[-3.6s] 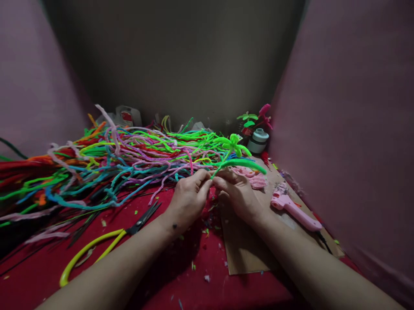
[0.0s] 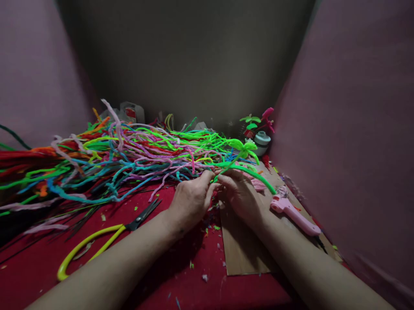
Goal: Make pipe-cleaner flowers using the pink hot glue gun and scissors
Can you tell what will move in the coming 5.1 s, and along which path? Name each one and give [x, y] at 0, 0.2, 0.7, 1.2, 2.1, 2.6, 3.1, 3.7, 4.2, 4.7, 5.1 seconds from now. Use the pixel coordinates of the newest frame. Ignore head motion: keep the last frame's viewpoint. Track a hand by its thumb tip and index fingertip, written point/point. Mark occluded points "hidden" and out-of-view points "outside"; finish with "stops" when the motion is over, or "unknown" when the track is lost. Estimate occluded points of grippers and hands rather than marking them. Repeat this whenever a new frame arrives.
green pipe-cleaner flower: [237, 158] [235, 159] [231, 152] [237, 155] [237, 152] [236, 152] [234, 152] [235, 157] [229, 152] [233, 154] [238, 152]
left hand: [214, 184]/[216, 182] [212, 183]/[215, 187] [221, 178]/[215, 190] [217, 183]/[217, 189] [222, 180]/[217, 191] [213, 179]/[216, 184] [220, 179]/[215, 185] [214, 183]/[214, 185] [215, 180]/[213, 190] [218, 180]/[214, 191] [221, 179]/[220, 190]

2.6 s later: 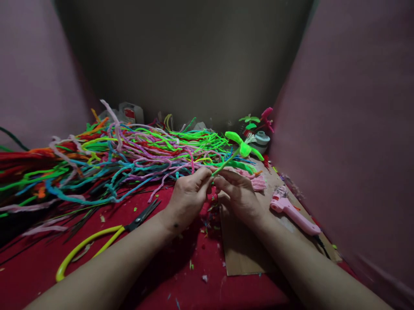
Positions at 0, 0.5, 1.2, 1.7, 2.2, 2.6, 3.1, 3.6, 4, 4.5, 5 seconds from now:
green pipe-cleaner flower: [235, 152] [233, 152] [234, 157] [229, 152] [232, 155] [237, 152] [234, 156] [232, 150] [234, 152] [237, 156] [222, 151]
right hand: [215, 180]/[210, 173] [217, 179]/[216, 181] [217, 178]/[215, 180] [216, 179]/[214, 174] unknown

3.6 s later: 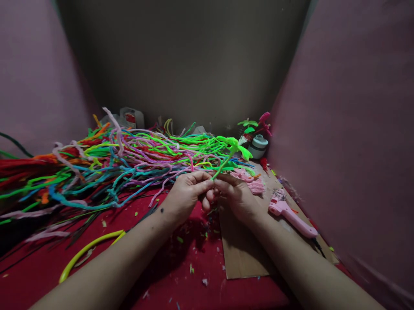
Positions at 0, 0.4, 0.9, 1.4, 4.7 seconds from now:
green pipe-cleaner flower: [231, 155] [233, 157] [236, 160] [221, 156] [230, 174]
left hand: [218, 182]/[214, 189] [218, 184]/[214, 189] [218, 183]/[216, 190] [218, 184]/[215, 191] [200, 255]/[190, 257]
right hand: [215, 183]/[212, 184] [216, 183]/[214, 185] [217, 182]/[216, 184] [215, 182]/[214, 185] [223, 194]/[221, 191]

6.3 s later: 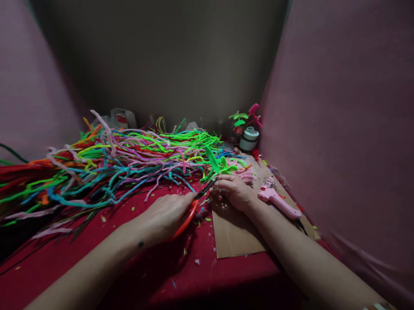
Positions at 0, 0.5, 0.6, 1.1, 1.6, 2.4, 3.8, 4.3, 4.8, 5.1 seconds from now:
red-handled scissors: [193, 205] [180, 212] [177, 213] [156, 224] stops
white perforated tape spool: hidden hidden hidden hidden hidden hidden [224, 191] [234, 191] [229, 190] [222, 186]
right hand: [214, 186]/[215, 189] [214, 187]/[209, 185] [213, 186]/[208, 185] [213, 186]/[209, 185] [215, 186]/[213, 182] [219, 180]/[215, 177] [221, 186]/[210, 181] [232, 187]/[220, 188] [228, 185]/[213, 176] [225, 185]/[216, 167]

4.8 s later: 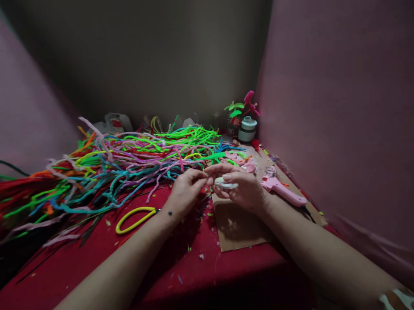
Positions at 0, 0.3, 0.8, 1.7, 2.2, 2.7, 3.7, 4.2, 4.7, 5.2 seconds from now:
green pipe-cleaner flower: [212, 158] [215, 158] [208, 160] [211, 158] [211, 158] [211, 157] [211, 159] [210, 160] [210, 161] [225, 168]
white perforated tape spool: [226, 183] [217, 181] [216, 178] [216, 180] [217, 180] [216, 180] [215, 184] [217, 181] [216, 185] [230, 206]
right hand: [224, 179]/[208, 172] [220, 179]/[211, 161] [214, 188]/[214, 154] [208, 195]/[216, 152] [208, 199]/[217, 151] [208, 198]/[217, 150] [205, 204]/[214, 153] [205, 197]/[218, 152] [205, 195]/[215, 156] [221, 221]/[215, 197]

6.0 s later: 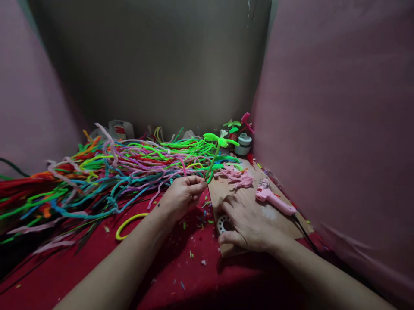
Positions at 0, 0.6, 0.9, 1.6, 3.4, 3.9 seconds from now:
green pipe-cleaner flower: [217, 152] [218, 153] [225, 155] [212, 159] [240, 147] [247, 152]
left hand: [211, 185]/[202, 188] [211, 185]/[206, 187] [211, 181]/[207, 181] [212, 180]/[208, 178] [242, 154]/[239, 155] [210, 145]/[213, 142]
right hand: [216, 239]/[218, 218] [205, 176]/[209, 179] [209, 177]/[209, 181] [208, 184]/[205, 187] [208, 193]/[205, 194] [210, 188]/[209, 196]

